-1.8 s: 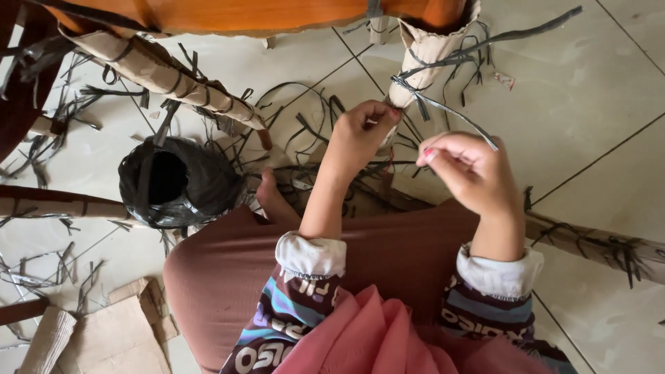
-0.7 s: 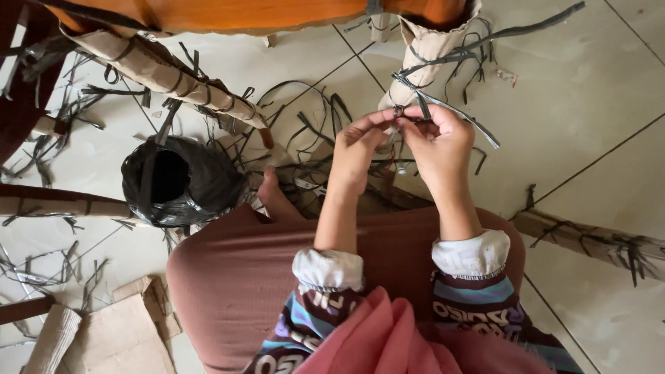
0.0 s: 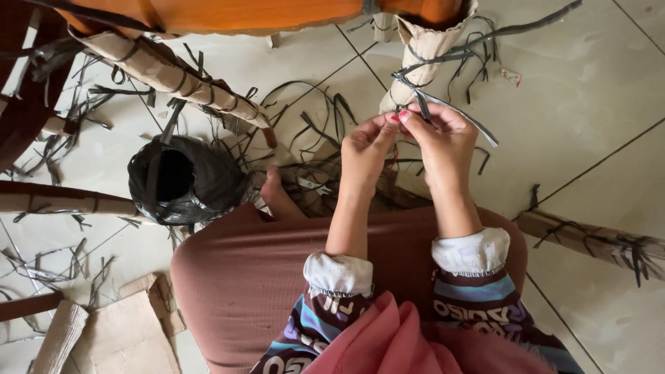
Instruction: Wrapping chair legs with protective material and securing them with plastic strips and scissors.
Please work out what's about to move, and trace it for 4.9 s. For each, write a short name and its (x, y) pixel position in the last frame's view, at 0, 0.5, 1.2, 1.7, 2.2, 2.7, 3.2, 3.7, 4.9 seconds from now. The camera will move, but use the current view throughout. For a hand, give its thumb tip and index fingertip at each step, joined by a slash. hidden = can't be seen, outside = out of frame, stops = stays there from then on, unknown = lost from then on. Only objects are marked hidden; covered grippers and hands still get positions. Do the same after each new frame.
black plastic strip: hidden hidden hidden hidden (362, 175) (365, 167) (419, 151) (426, 108) (392, 132)
left hand: (396, 119)/(398, 115) (398, 118)/(396, 118) (392, 109)/(392, 105) (324, 126)/(343, 120) (361, 237)/(367, 245) (359, 225)/(367, 232) (364, 211)/(371, 200) (352, 198)/(356, 188) (372, 136)/(372, 132)
right hand: (402, 114)/(412, 106) (409, 113)/(425, 106) (408, 119)/(418, 116) (445, 119)/(458, 106) (370, 178)/(363, 173) (368, 169)/(368, 167) (439, 147)/(437, 145) (436, 103)/(440, 102) (418, 133)/(419, 130)

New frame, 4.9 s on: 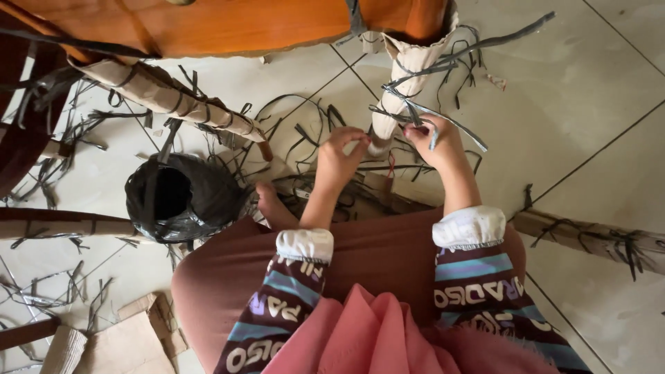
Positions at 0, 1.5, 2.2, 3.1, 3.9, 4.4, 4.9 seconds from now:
black plastic strip: (384, 135) (381, 161) (375, 159) (382, 149) (385, 150) (390, 158) (413, 160)
left hand: (366, 140)/(365, 136) (371, 149)/(373, 146) (370, 150)/(372, 146) (374, 153)/(375, 150) (381, 157)/(382, 150) (387, 160)/(391, 152) (391, 156)/(396, 155)
right hand: (410, 134)/(411, 132) (384, 173)/(384, 152) (374, 152)/(373, 148) (390, 142)/(397, 152) (391, 159)/(396, 148) (394, 192)/(398, 185) (441, 148)/(449, 138)

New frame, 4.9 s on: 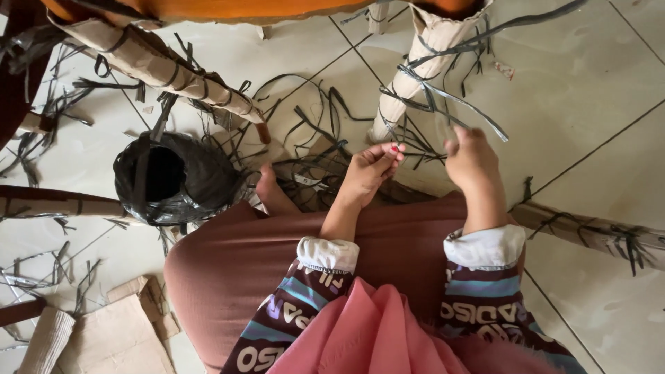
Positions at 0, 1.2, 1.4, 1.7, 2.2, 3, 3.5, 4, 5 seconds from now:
black plastic strip: (418, 152) (390, 123) (391, 120) (403, 119) (399, 130) (396, 116) stops
left hand: (396, 147)/(401, 146) (363, 126)/(361, 125) (378, 122)/(383, 119) (392, 120)/(393, 122) (398, 119)/(393, 114) (394, 122)/(390, 113) (395, 125)/(393, 115) (391, 125)/(389, 116) (359, 136)/(355, 126)
right hand: (448, 141)/(456, 131) (418, 104)/(414, 101) (428, 108)/(420, 106) (430, 122)/(423, 121) (406, 146)/(402, 145) (403, 119)/(404, 111) (402, 121)/(406, 113) (405, 126)/(397, 117) (418, 138)/(416, 135)

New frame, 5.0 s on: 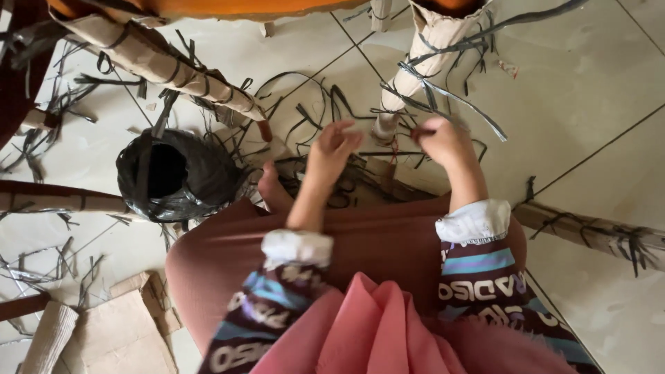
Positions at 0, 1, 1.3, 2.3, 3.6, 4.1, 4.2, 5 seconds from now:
black plastic strip: hidden (327, 157) (323, 141) (348, 155) (466, 121) (431, 114) (424, 118) (402, 132)
left hand: (358, 133)/(355, 123) (337, 218)/(336, 211) (337, 216)/(337, 211) (345, 195)/(344, 188) (334, 178)/(340, 191) (373, 170)/(378, 146) (375, 167)/(377, 139) (366, 131)/(362, 105)
right hand: (418, 135)/(416, 133) (335, 166)/(333, 149) (330, 148)/(329, 133) (351, 161)/(353, 143) (485, 128)/(485, 123) (435, 108)/(433, 103) (426, 112)/(425, 106) (416, 118)/(413, 116)

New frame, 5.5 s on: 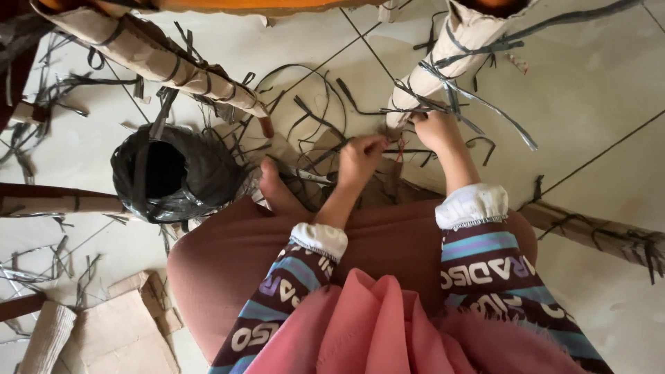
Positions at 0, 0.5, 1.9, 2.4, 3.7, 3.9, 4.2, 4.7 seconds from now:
black plastic strip: (396, 133) (399, 142) (394, 146) (390, 151) (396, 127) (396, 129) (393, 127) (390, 125)
left hand: (382, 144)/(386, 141) (392, 143)/(391, 137) (384, 150)/(385, 149) (322, 141)/(330, 145) (389, 123)/(387, 122) (393, 123)/(388, 121) (388, 124)/(387, 125) (386, 130)/(384, 127)
right hand: (420, 116)/(423, 117) (398, 151)/(398, 144) (407, 151)/(399, 147) (418, 110)/(416, 117) (398, 139)/(399, 143) (404, 147)/(397, 146) (400, 131)/(399, 126) (387, 127)/(389, 121)

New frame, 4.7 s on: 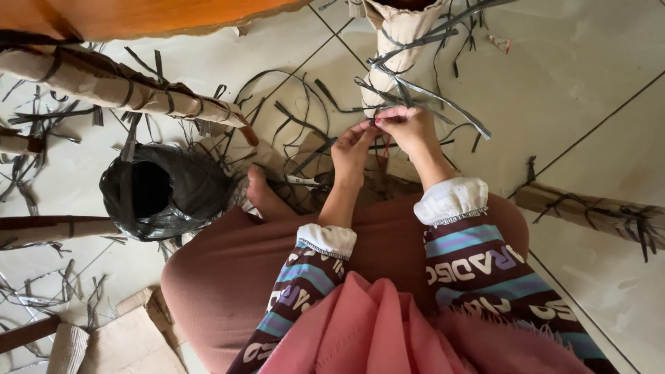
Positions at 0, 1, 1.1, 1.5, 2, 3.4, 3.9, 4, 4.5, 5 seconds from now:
black plastic strip: hidden hidden hidden hidden hidden (307, 151) (364, 187) (388, 184) (451, 197) (454, 192)
left hand: (373, 127)/(371, 124) (364, 131)/(367, 128) (366, 130)/(368, 128) (358, 123)/(368, 126) (346, 123)/(352, 121) (296, 202)/(294, 176) (362, 206)/(353, 189) (382, 203)/(376, 186) (454, 217)/(442, 192) (436, 195)/(427, 178)
right hand: (375, 124)/(377, 117) (369, 134)/(373, 126) (368, 133)/(374, 126) (376, 132)/(380, 127) (401, 97)/(404, 110) (320, 144)/(313, 134) (363, 189)/(394, 140) (385, 191)/(420, 137) (442, 200)/(475, 156) (454, 207)/(491, 170)

